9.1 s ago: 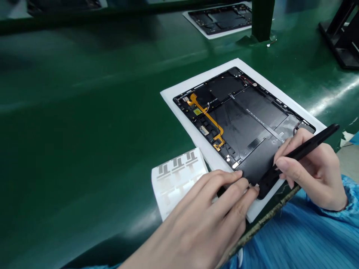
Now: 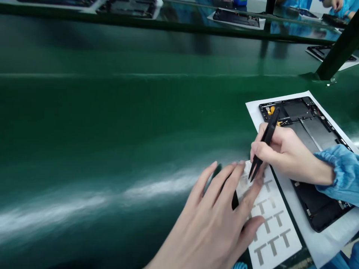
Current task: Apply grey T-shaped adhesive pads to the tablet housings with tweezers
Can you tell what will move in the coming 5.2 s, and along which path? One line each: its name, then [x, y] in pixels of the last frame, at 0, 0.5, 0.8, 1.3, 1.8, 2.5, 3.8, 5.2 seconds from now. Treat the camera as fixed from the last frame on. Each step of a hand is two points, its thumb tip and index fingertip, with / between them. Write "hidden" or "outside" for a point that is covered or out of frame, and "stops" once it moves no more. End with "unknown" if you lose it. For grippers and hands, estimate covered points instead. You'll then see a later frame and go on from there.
black tweezers: [265, 142] [263, 143] [258, 144] outside outside outside outside outside
white sheet of grey T-shaped pads: [266, 214] [266, 216] [266, 215] [266, 203] [261, 180] stops
left hand: [261, 213]/[261, 181] [261, 217]/[264, 178] [259, 214]/[261, 179] [257, 210]/[267, 183] [302, 230]/[318, 231] [306, 235]/[313, 230] [293, 231]/[314, 218] [288, 212]/[314, 210]
right hand: [248, 147]/[257, 154] [246, 151]/[256, 159] [240, 152]/[254, 156] [317, 177]/[349, 194] [348, 202]/outside [345, 204]/outside [333, 211]/[347, 227] [344, 202]/outside

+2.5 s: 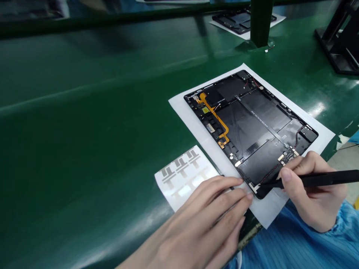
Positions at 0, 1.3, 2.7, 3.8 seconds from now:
black tweezers: [314, 180] [303, 180] [306, 172] [303, 173]
left hand: [239, 217]/[255, 206] [236, 215]/[261, 193] [224, 202]/[254, 187] [223, 199]/[255, 188]
right hand: [277, 172]/[291, 192] [262, 184]/[275, 193] [274, 170]/[287, 191] [270, 176]/[280, 190]

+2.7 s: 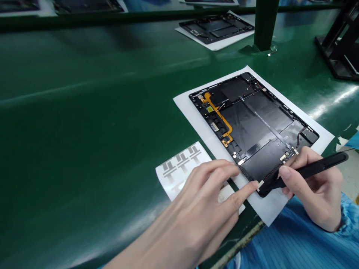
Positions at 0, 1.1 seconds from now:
right hand: [276, 169]/[289, 189] [272, 175]/[282, 189]

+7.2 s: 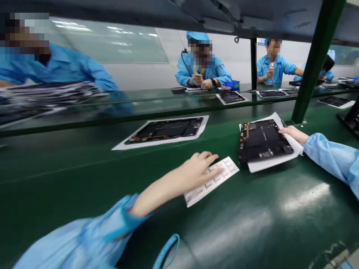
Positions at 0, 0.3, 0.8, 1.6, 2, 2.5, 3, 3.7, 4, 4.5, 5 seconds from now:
black tweezers: hidden [314, 141] [303, 139] [278, 157] [271, 164] [269, 162] [268, 163] [266, 161] [290, 154] [345, 194] [355, 209]
white sheet of grey T-shaped pads: [212, 180] [238, 202] [259, 208] [276, 241] [278, 244] [279, 240] [278, 241] [278, 239] [277, 238] [276, 226] [276, 226]
black tablet housing on white paper: [265, 140] [294, 162] [284, 164] [289, 172] stops
left hand: [221, 167]/[219, 158] [250, 222]/[271, 203] [258, 213]/[263, 194] [268, 230]/[270, 202] [266, 224]/[269, 204] [269, 219]/[271, 201] [268, 220]/[270, 199] [267, 220]/[273, 200] [267, 223]/[273, 201] [310, 250]/[319, 242] [311, 244]/[319, 241]
right hand: [274, 128]/[274, 134] [302, 148]/[311, 148] [295, 148]/[295, 147] [261, 154]/[273, 171] [261, 169]/[266, 172] [261, 168]/[265, 172] [258, 169]/[264, 170] [252, 174]/[265, 175] [273, 161]/[285, 164] [334, 188]/[335, 200] [326, 201]/[342, 219]

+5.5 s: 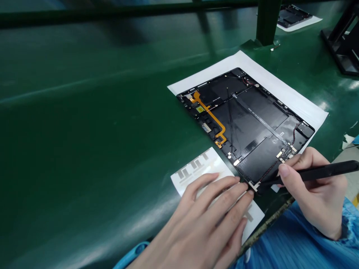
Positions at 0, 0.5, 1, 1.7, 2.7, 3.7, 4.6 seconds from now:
black tweezers: [311, 173] [311, 174] [306, 169] [301, 169] [301, 170] [293, 162] [297, 163]
left hand: [241, 214]/[262, 200] [230, 217]/[256, 200] [243, 213]/[255, 194] [241, 215]/[258, 193] [227, 201]/[251, 188] [243, 230]/[252, 195] [224, 214]/[250, 196]
right hand: [276, 166]/[292, 187] [274, 166]/[292, 186] [273, 166]/[286, 180] [264, 170]/[280, 186] [265, 179]/[276, 187] [263, 173]/[273, 179] [265, 170]/[277, 179]

